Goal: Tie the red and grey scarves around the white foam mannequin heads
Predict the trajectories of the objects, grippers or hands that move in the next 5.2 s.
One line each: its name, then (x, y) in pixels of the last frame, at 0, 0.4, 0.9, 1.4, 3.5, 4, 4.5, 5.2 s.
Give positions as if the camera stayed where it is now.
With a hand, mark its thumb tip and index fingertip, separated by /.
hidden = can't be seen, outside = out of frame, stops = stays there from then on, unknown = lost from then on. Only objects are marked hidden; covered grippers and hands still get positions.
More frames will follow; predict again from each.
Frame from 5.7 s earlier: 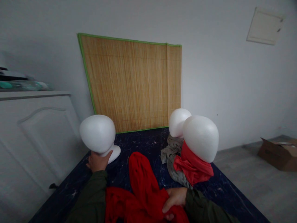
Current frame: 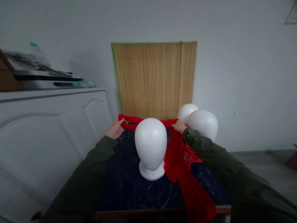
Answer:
white foam mannequin head: (151, 146) (151, 146) (151, 146) (151, 146) (229, 157) stops
deep red scarf: (175, 152) (171, 165) (174, 168) (149, 182) (208, 189) stops
left hand: (121, 120)/(128, 119) (124, 161)/(126, 165) (149, 180)/(151, 177) (148, 175)/(149, 168) (183, 178)/(180, 167) (162, 177)/(164, 173) (162, 180)/(164, 174) (162, 182)/(163, 175)
right hand: (169, 124)/(170, 126) (172, 164)/(173, 151) (176, 181)/(175, 182) (145, 183)/(145, 173) (238, 191)/(238, 186) (175, 190)/(167, 182) (164, 191)/(158, 174) (165, 194)/(157, 174)

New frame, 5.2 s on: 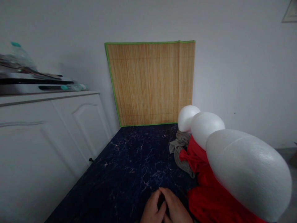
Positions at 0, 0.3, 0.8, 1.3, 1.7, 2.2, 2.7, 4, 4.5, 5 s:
white foam mannequin head: (248, 173) (248, 173) (248, 173) (248, 173) (248, 173) (248, 173) (248, 173) (246, 172) (247, 174) (174, 135)
deep red scarf: (216, 203) (216, 203) (216, 203) (216, 203) (216, 203) (216, 203) (216, 203) (224, 207) (219, 206) (166, 175)
left hand: (165, 202)/(166, 191) (165, 201)/(167, 193) (165, 200)/(167, 193) (165, 201)/(166, 191) (164, 201)/(166, 192) (165, 201)/(166, 192) (165, 202)/(166, 192) (217, 221)/(204, 182) outside/(210, 184) (166, 169)/(162, 149)
right hand: (169, 216)/(159, 190) (169, 216)/(159, 191) (168, 215)/(159, 191) (169, 215)/(159, 191) (169, 216)/(160, 191) (169, 216)/(160, 191) (169, 217)/(160, 191) (260, 193)/(252, 180) unknown

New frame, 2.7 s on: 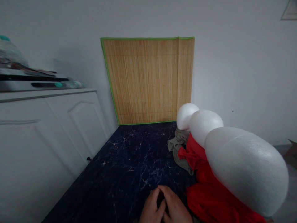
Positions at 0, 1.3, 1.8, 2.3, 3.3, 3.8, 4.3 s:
white foam mannequin head: (246, 170) (244, 168) (245, 171) (173, 133) (151, 131) stops
deep red scarf: (215, 199) (221, 203) (216, 202) (165, 172) (152, 162) (150, 160) (149, 161)
left hand: (164, 199)/(165, 190) (215, 217)/(203, 179) outside/(208, 181) (165, 167)/(161, 147) (144, 156)/(142, 143) (140, 154)/(140, 149) (135, 153)/(131, 146)
right hand: (168, 213)/(159, 188) (257, 188)/(249, 176) unknown

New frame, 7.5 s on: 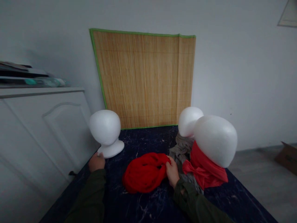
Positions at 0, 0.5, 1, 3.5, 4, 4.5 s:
deep red scarf: (145, 173) (151, 172) (172, 208) (145, 181) stops
coral red scarf: (205, 170) (205, 170) (205, 170) (190, 160) (179, 156) (209, 174)
left hand: (103, 153)/(101, 152) (137, 165)/(133, 157) unknown
right hand: (166, 162)/(164, 156) (169, 161)/(165, 159) (200, 183)/(187, 178) (226, 159)/(220, 156) (221, 159)/(217, 158) (230, 162)/(225, 162)

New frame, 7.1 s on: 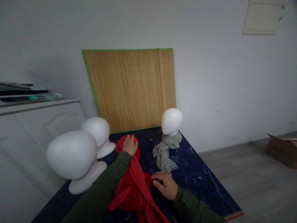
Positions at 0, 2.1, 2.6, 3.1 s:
coral red scarf: (138, 177) (130, 166) stops
grey scarf: (165, 150) hidden hidden (160, 153)

